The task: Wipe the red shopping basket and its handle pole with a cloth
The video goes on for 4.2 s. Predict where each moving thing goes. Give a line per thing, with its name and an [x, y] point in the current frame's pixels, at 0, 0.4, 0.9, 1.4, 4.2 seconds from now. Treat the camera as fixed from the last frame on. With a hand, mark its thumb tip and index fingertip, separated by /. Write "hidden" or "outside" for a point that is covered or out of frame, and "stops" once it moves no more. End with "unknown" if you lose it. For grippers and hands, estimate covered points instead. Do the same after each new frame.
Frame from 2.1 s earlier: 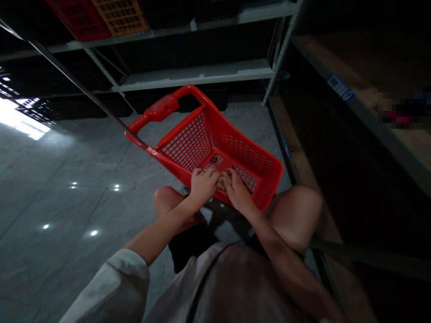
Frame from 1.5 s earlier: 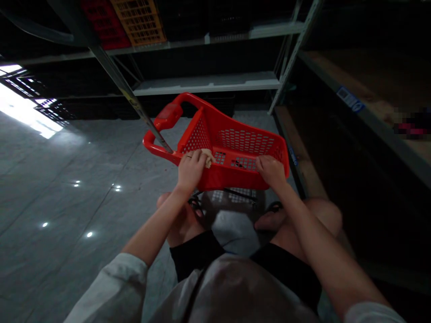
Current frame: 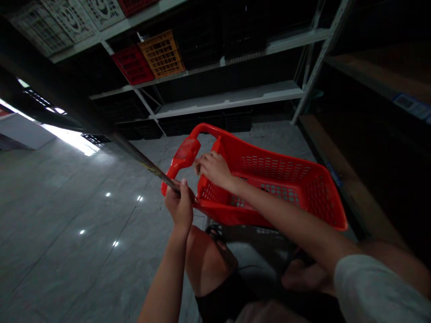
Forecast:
red shopping cart with pole: [256, 181] [251, 182] [255, 180] [259, 184] [271, 191]
beige cloth: [199, 165] [204, 151] [192, 186] [201, 170] hidden
left hand: [183, 180]/[184, 191] [182, 178]/[186, 197] [179, 178]/[183, 195] [199, 188]/[195, 177] [217, 161]/[219, 161]
right hand: [197, 175]/[192, 173] [207, 153]/[201, 154] [198, 184]/[188, 184] [208, 172]/[200, 166] unknown

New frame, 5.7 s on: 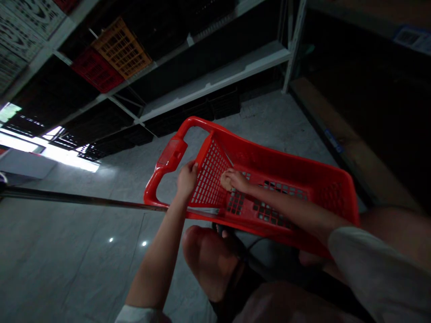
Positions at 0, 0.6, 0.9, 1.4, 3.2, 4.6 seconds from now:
red shopping cart with pole: [253, 187] [252, 185] [245, 185] [246, 185] [245, 190] [243, 192]
beige cloth: [226, 181] [226, 178] [215, 154] [234, 175] hidden hidden
left hand: [196, 164]/[200, 162] [195, 165]/[198, 163] [201, 148]/[202, 151] [203, 145]/[204, 143] [222, 137]/[230, 124] [224, 139]/[230, 125]
right hand: [228, 180]/[224, 180] [222, 177]/[223, 177] [220, 152]/[214, 151] [232, 174]/[232, 176] unknown

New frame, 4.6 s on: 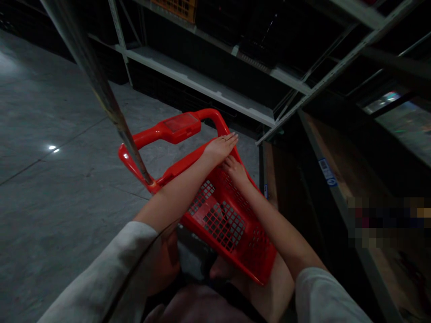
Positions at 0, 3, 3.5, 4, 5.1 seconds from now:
red shopping cart with pole: [214, 199] [214, 186] [213, 186] [212, 182] [223, 200]
right hand: [225, 168]/[220, 165] [279, 197]/[270, 193] [287, 197]/[276, 195] [281, 193]/[271, 193] [238, 216]/[236, 216]

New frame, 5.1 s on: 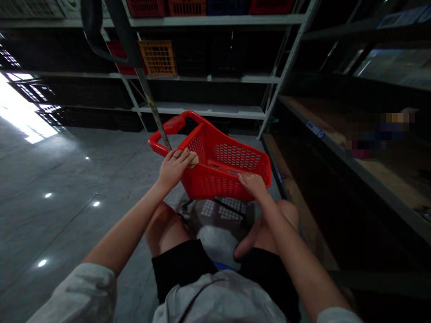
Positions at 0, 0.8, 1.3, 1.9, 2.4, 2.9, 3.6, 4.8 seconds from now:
red shopping cart with pole: [219, 161] [238, 162] [241, 163] [241, 158] [233, 160] [223, 157] stops
beige cloth: [193, 160] [233, 149] [284, 150] [293, 143] [213, 143] [254, 154] [230, 168] [236, 162]
left hand: [188, 163]/[197, 155] [229, 153]/[228, 143] [283, 151]/[291, 144] [287, 144]/[294, 138] [210, 148]/[219, 136] [259, 159]/[259, 151] [232, 168]/[244, 155] [245, 168]/[252, 153]
right hand: [238, 175]/[239, 179] [234, 156]/[224, 154] [262, 164]/[252, 159] [284, 149]/[274, 157] [262, 152]/[254, 150] [262, 152]/[260, 157] stops

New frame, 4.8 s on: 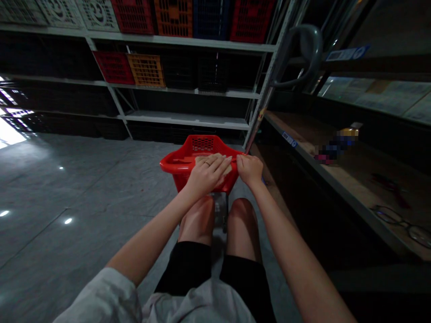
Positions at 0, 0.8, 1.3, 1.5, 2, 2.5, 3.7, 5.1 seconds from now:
red shopping cart with pole: [202, 163] [207, 162] [206, 162] [207, 161] [206, 154] [205, 149] [218, 163] [224, 167]
beige cloth: [214, 169] [198, 162] [203, 170] [192, 157] [204, 157] [210, 145] [212, 165] [222, 169]
left hand: [222, 175]/[229, 161] [198, 163]/[199, 154] [206, 173]/[211, 160] [192, 157]/[189, 158] [205, 162]/[205, 152] [210, 142]/[207, 148] [213, 163]/[216, 162] [218, 170]/[218, 167]
right hand: [239, 157]/[238, 163] [238, 157]/[238, 164] [241, 157]/[240, 164] [243, 151]/[242, 158] [219, 148]/[212, 148] [222, 142]/[222, 140] [257, 161]/[257, 168] [254, 161]/[257, 164]

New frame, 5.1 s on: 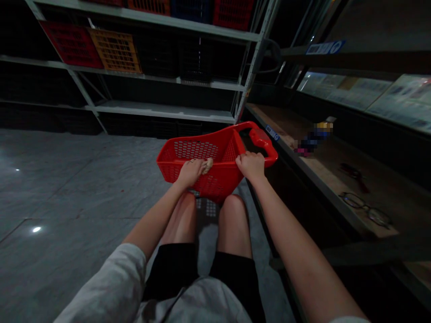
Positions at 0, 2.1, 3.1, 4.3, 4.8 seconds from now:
red shopping cart with pole: [209, 163] [199, 157] [204, 160] [208, 159] [211, 162]
beige cloth: [207, 165] [189, 167] [224, 190] [231, 163] [244, 161]
left hand: [204, 167]/[203, 164] [195, 172]/[190, 162] [219, 196]/[224, 188] [196, 157]/[194, 162] [207, 166]/[207, 167]
right hand: [239, 156]/[242, 159] [219, 155]/[221, 158] [221, 160]/[221, 162] [232, 174]/[228, 169] [247, 169]/[246, 162]

